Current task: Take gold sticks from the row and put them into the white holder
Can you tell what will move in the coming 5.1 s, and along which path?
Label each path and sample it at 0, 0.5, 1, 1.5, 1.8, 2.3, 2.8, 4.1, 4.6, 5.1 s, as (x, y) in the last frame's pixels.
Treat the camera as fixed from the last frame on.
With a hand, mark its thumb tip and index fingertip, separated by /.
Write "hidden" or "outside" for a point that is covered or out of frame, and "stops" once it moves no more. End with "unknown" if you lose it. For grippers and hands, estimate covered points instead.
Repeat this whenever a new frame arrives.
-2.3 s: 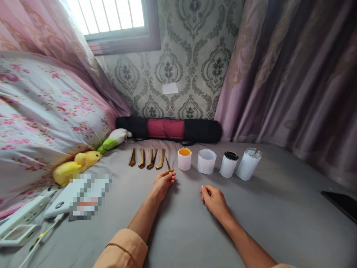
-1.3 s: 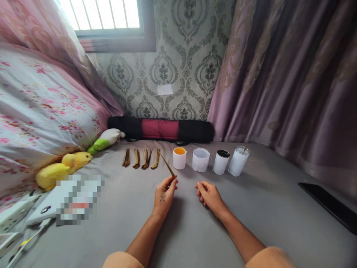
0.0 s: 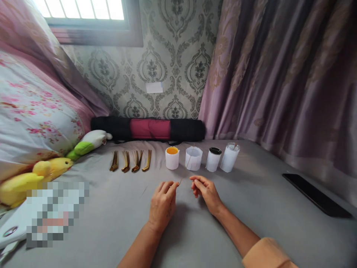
gold stick with bent end: (185, 170) (192, 178) (196, 178) (197, 178) (197, 179) (198, 179) (199, 178) (196, 180) (196, 183) (197, 186)
left hand: (175, 190)/(181, 183) (178, 195)/(184, 187) (179, 195)/(184, 189) (177, 193)/(183, 188) (178, 189)/(180, 186) (179, 187)/(181, 188) (180, 190)/(186, 193) (185, 198)/(187, 196) stops
right hand: (196, 180)/(191, 180) (194, 184)/(189, 179) (194, 182)/(189, 180) (195, 180)/(189, 182) (195, 179)/(191, 181) (198, 178)/(193, 179) (196, 179)/(192, 180) (195, 182)/(190, 184) (197, 180)/(193, 182) (211, 168)/(206, 171)

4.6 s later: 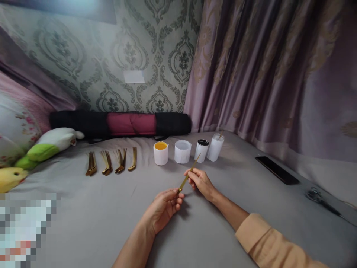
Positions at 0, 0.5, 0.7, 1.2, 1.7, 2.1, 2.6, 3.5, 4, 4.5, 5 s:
gold stick with bent end: (189, 175) (189, 177) (190, 177) (190, 177) (191, 177) (199, 170) (222, 148) (239, 125) (233, 126) (228, 131) (223, 135)
right hand: (189, 172)/(185, 174) (202, 159)/(196, 162) (206, 155)/(200, 158) (205, 155)/(202, 158) (206, 155)/(203, 159) (216, 149)/(213, 152) (240, 130)/(238, 132) (258, 110)/(254, 112) (248, 110)/(244, 112) unknown

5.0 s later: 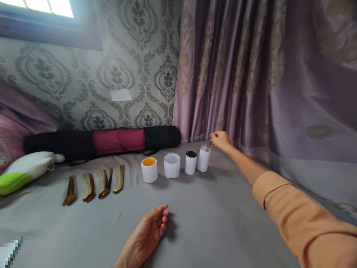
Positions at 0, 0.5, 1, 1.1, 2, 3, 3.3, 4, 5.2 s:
left hand: (164, 210)/(167, 206) (163, 209)/(166, 205) (164, 209)/(167, 205) (163, 209)/(166, 206) (163, 209)/(166, 206) (163, 209)/(166, 205) (162, 208)/(165, 205) (161, 207)/(164, 204) (158, 204)/(161, 202)
right hand: (212, 135)/(210, 137) (210, 139)/(208, 141) (209, 143)/(208, 144) (209, 143)/(207, 144) (211, 142)/(209, 143) (214, 139)/(213, 141) (215, 137)/(213, 139) (206, 145)/(205, 149) (172, 182)/(171, 188)

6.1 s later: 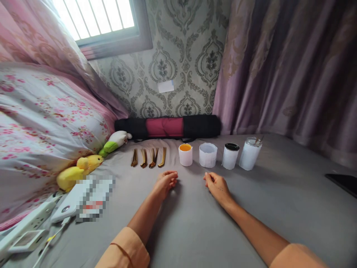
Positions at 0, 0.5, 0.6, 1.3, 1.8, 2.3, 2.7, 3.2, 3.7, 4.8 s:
left hand: (178, 174)/(176, 173) (164, 169)/(164, 168) (162, 168)/(164, 167) (162, 164)/(163, 163) stops

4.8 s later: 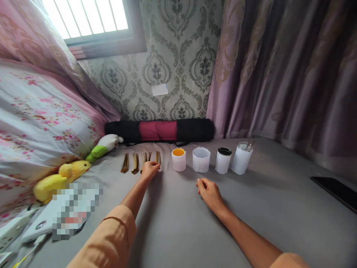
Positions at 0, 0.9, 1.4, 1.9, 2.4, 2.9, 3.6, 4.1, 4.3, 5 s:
gold stick with bent end: hidden (163, 164) (164, 166) (164, 168) (166, 168) (167, 165) (178, 160) (192, 161) (196, 168) (201, 177)
right hand: (199, 180)/(196, 187) (199, 180)/(197, 187) (199, 180)/(197, 188) (198, 180)/(196, 187) (198, 181)/(196, 187) (198, 181)/(196, 187) (197, 182)/(195, 185) (197, 181)/(194, 182) (197, 182)/(194, 181) (198, 181)/(194, 179)

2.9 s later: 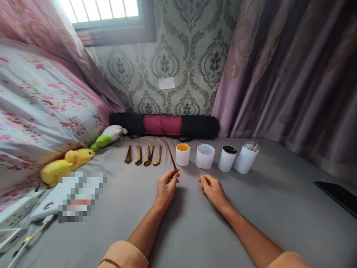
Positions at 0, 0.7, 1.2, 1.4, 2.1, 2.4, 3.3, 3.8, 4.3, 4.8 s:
gold stick with bent end: (172, 159) (184, 155) (197, 157) (201, 164) (206, 173) stops
left hand: (178, 174)/(180, 170) (181, 177)/(186, 172) (182, 180)/(188, 174) (184, 182)/(190, 175) (187, 186)/(192, 180) (188, 186)/(192, 180) (185, 183)/(190, 180) (187, 179)/(188, 179) (190, 180)/(192, 183) (193, 184)/(196, 186)
right hand: (202, 177)/(199, 182) (201, 178)/(198, 180) (202, 177)/(198, 177) (201, 177)/(198, 177) (203, 176)/(199, 174) (203, 175)/(199, 175) (204, 175)/(201, 175) stops

